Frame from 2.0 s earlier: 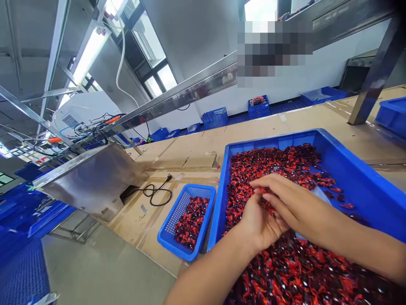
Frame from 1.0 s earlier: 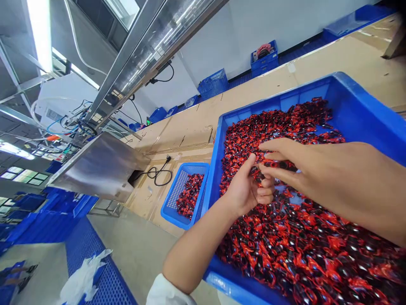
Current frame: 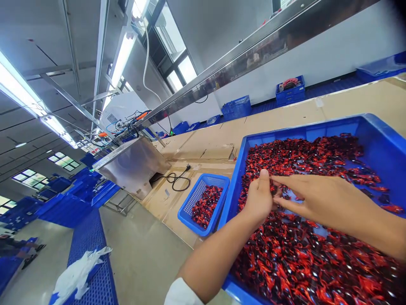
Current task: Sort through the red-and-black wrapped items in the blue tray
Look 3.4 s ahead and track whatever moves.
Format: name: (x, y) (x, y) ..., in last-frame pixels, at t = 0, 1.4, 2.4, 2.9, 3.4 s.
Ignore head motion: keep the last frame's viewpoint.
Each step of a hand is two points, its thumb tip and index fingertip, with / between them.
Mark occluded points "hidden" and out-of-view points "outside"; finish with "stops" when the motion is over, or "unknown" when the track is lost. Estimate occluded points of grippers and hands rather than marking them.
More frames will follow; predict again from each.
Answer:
handful of red-and-black wrapped items: (274, 189) hidden (269, 183) (267, 180) hidden
left hand: (266, 163)/(278, 187) (302, 204)/(292, 179) (264, 172)/(267, 162) (265, 173)/(278, 164) (272, 178)/(281, 178)
right hand: (278, 192)/(269, 181) (291, 190)/(290, 191) (279, 180)/(296, 193) (280, 194)/(282, 192) (279, 197)/(274, 197)

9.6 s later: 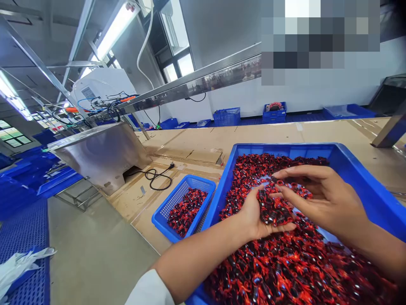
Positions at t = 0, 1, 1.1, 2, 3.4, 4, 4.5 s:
right hand: (280, 186)/(280, 169) (276, 184)/(281, 163) (275, 183)/(285, 159) (304, 163)/(300, 160) (267, 205)/(263, 186) (267, 197)/(261, 191) (268, 186)/(273, 192)

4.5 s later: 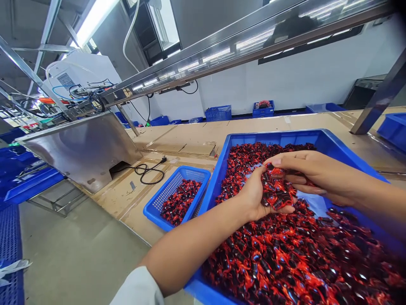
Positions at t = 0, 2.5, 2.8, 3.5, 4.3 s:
handful of red-and-black wrapped items: hidden (271, 187) (267, 186) (259, 185) (271, 183)
right hand: (265, 161)/(268, 171) (262, 165)/(263, 161) (258, 189)/(256, 181) (268, 174)/(261, 174) (321, 173)/(301, 172)

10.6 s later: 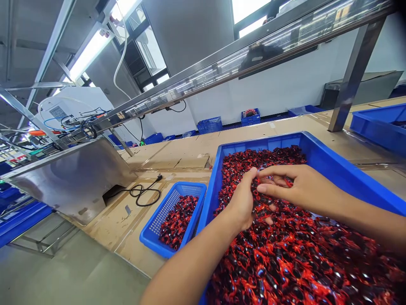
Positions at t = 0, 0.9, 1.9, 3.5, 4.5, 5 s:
left hand: (257, 167)/(282, 182) (260, 175)/(273, 182) (257, 173)/(274, 183) (254, 173)/(266, 183) (252, 173)/(266, 177) (256, 175)/(268, 180)
right hand: (254, 185)/(254, 180) (274, 161)/(273, 166) (279, 165)/(289, 176) (264, 180)/(264, 177) (261, 199)/(256, 196) (265, 198)/(256, 189)

